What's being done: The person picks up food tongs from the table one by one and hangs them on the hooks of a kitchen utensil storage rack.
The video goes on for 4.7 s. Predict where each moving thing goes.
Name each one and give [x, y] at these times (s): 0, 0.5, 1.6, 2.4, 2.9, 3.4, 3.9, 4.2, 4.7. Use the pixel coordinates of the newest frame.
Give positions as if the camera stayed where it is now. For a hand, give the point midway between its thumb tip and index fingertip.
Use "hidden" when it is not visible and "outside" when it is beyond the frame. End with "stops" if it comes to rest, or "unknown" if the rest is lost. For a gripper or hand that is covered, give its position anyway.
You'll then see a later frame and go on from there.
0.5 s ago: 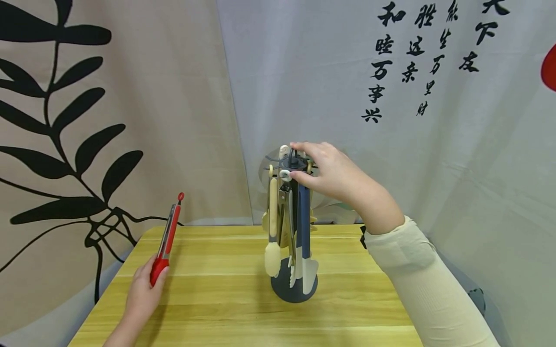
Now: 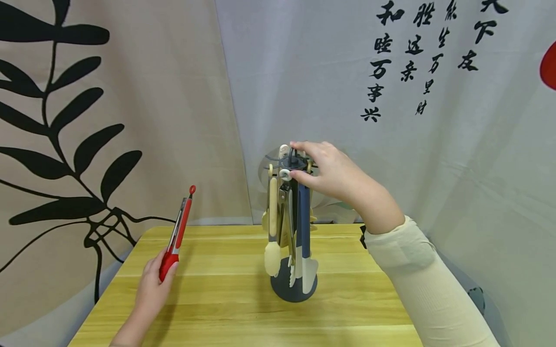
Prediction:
red silicone and steel tongs: [178, 234] [189, 229] [203, 218] [215, 211] [221, 209] [225, 203] [230, 201] [233, 202] [235, 202]
left hand: [166, 254] [176, 250] [190, 241] [204, 234] [209, 233] [213, 227] [217, 225] stops

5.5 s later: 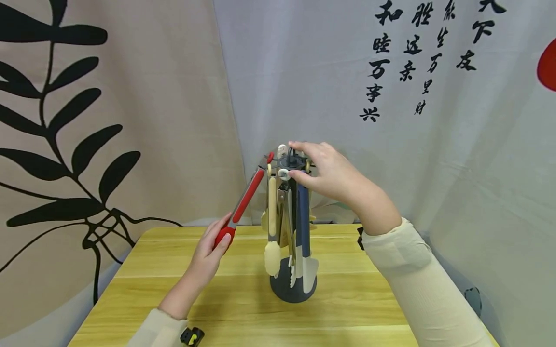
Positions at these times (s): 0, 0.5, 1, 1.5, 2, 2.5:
red silicone and steel tongs: [244, 201] [247, 202] [249, 201] [252, 206] [256, 207] [264, 202]
left hand: [226, 225] [231, 224] [232, 223] [236, 227] [242, 230] [243, 236]

